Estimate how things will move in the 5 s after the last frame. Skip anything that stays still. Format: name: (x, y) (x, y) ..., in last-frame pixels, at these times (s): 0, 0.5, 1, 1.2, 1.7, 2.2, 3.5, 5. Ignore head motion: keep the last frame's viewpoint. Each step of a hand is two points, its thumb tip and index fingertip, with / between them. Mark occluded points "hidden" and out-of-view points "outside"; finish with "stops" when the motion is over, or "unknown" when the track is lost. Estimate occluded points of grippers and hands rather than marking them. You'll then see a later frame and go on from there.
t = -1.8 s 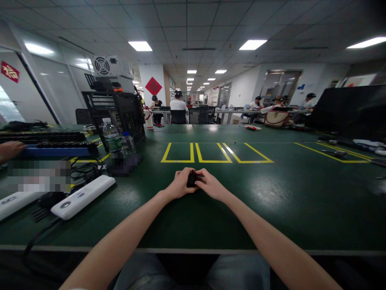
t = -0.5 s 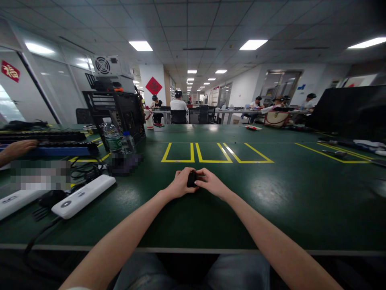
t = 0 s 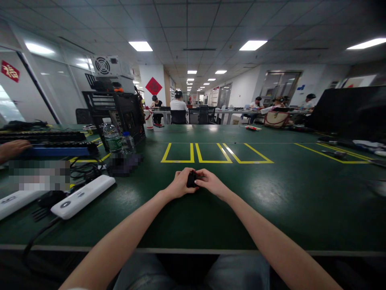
black computer mouse: (192, 180) (191, 179) (191, 179) (192, 179) (191, 178) (188, 178) (154, 185) (197, 183)
left hand: (197, 189)/(197, 172) (197, 188)/(197, 172) (197, 188)/(197, 172) (197, 188)/(196, 172) (197, 186)/(195, 172) (197, 185)/(193, 173) (161, 190)/(160, 181) (203, 194)/(204, 174)
right hand: (196, 183)/(195, 174) (196, 181)/(195, 174) (196, 181)/(195, 174) (197, 184)/(196, 175) (198, 183)/(195, 174) (200, 191)/(201, 180) (195, 180)/(193, 178) (201, 181)/(202, 178)

